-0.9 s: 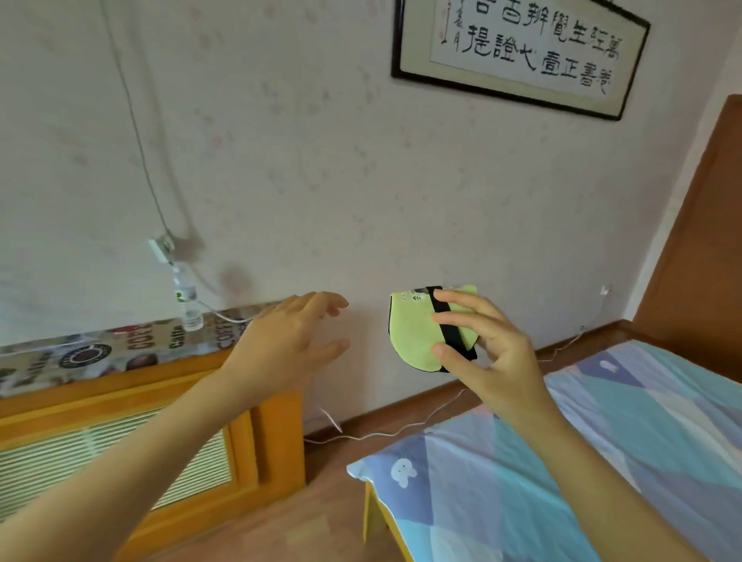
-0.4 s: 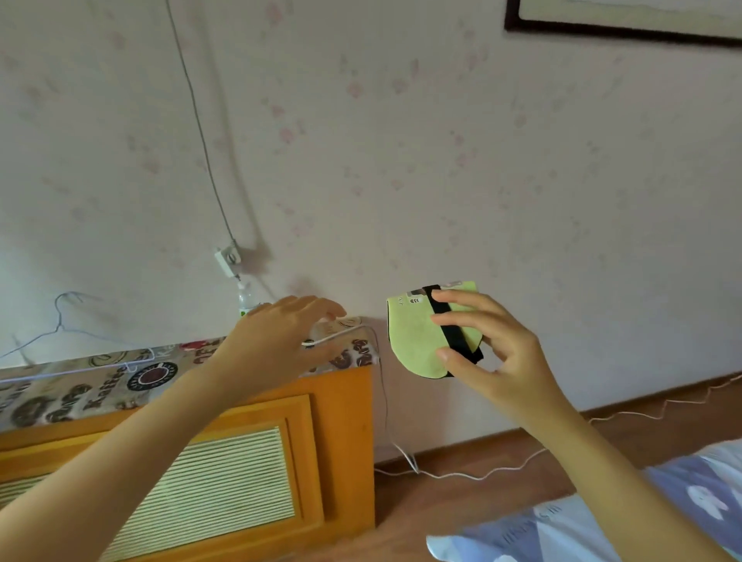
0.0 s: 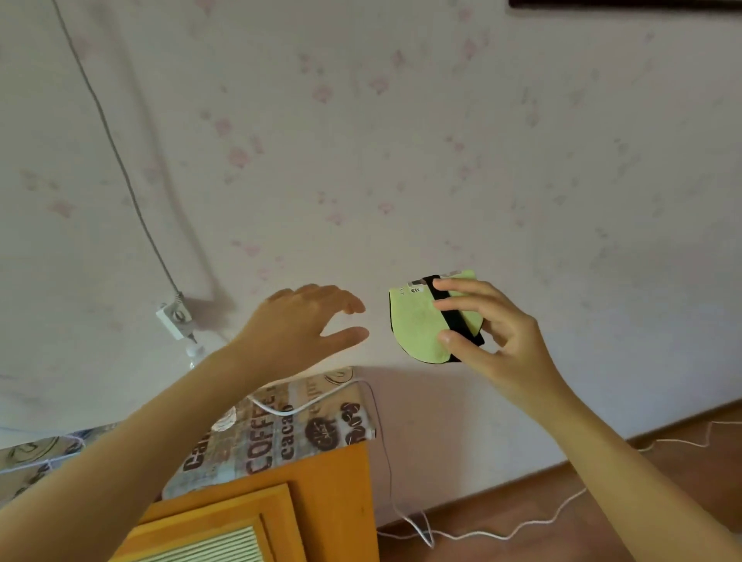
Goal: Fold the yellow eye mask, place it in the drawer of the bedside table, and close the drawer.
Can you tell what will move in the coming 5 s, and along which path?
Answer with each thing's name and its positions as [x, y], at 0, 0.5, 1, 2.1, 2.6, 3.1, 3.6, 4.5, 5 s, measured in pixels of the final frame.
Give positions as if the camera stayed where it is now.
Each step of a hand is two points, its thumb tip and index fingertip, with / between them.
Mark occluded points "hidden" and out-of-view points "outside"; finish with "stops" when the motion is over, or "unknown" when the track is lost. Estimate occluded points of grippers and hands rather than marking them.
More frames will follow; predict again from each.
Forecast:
folded yellow eye mask with black strap: [432, 319] [463, 227] [531, 214] outside outside outside outside outside outside
left hand: [369, 328]/[367, 307] [403, 238]/[409, 234] [483, 233]/[489, 230] outside outside outside outside outside outside
right hand: [441, 335]/[432, 309] [467, 236]/[465, 221] [534, 220]/[533, 210] outside outside outside outside outside outside

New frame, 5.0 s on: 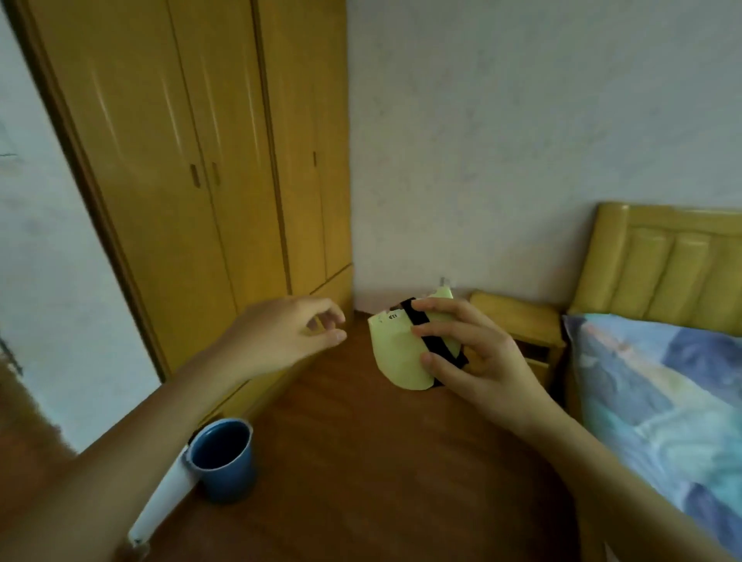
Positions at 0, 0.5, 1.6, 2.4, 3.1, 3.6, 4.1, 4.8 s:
folded yellow eye mask with black strap: [414, 342] [511, 265] [530, 239] [510, 314] [502, 349] hidden hidden hidden
wooden bedside table drawer: [533, 369] [533, 369] [533, 369] [533, 369] [533, 369] [533, 369] [533, 369] [505, 342]
left hand: [352, 331]/[351, 321] [476, 267]/[477, 265] [511, 240]/[511, 244] [504, 312]/[503, 314] [498, 344]/[498, 346] [500, 352]/[500, 355] [501, 341]/[500, 346] [500, 349]/[507, 333]
right hand: [424, 350]/[411, 329] [516, 273]/[510, 260] [531, 241]/[529, 238] [514, 315]/[512, 312] [502, 352]/[503, 347] [503, 355]/[505, 358] [508, 347]/[507, 348] [507, 349]/[511, 332]

